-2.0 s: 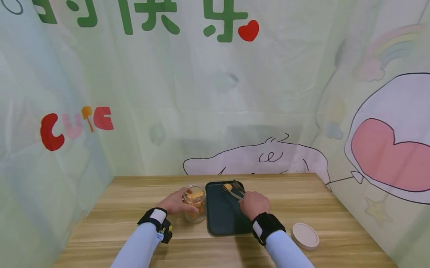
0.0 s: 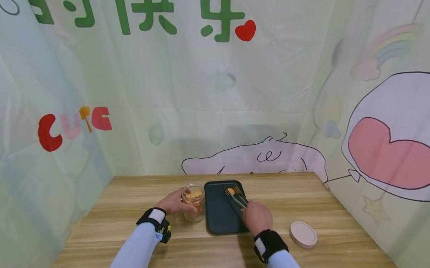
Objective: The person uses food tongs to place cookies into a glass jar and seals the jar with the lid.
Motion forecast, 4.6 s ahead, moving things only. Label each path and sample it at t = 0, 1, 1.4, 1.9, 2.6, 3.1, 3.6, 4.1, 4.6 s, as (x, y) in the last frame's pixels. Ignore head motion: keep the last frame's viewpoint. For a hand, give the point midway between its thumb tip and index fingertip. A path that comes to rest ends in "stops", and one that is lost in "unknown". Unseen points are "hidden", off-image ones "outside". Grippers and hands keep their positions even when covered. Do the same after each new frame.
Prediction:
metal food tongs: (240, 201) (241, 201) (239, 194) (233, 188) (220, 185) (212, 191) (213, 190) (219, 189) (226, 189)
small golden cookie: (230, 191) (231, 191) (228, 184) (222, 176) (205, 171) (197, 178) (195, 193) hidden hidden
right hand: (251, 210) (252, 212) (250, 205) (245, 199) (234, 196) (228, 203) (229, 201) (234, 199) (240, 199)

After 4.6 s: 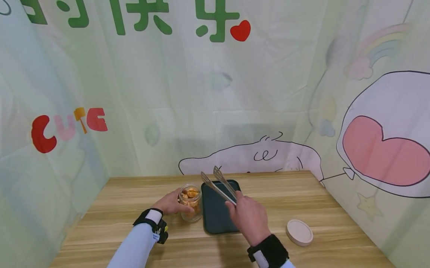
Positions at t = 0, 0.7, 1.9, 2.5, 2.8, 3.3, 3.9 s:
metal food tongs: (222, 188) (230, 191) (237, 205) (236, 204) (236, 205) (237, 205) (239, 211)
right hand: (236, 198) (243, 202) (248, 213) (249, 214) (248, 216) (248, 213) (263, 210)

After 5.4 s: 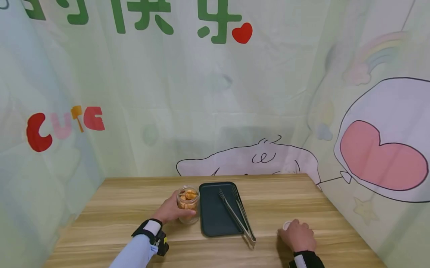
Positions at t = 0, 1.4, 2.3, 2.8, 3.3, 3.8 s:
glass cookie jar: (188, 205) (198, 213) (199, 215) stops
round white jar lid: (290, 229) (243, 205) (210, 210) (206, 210) stops
left hand: (194, 200) (205, 215) (209, 217) stops
right hand: (292, 228) (248, 199) (212, 202) stops

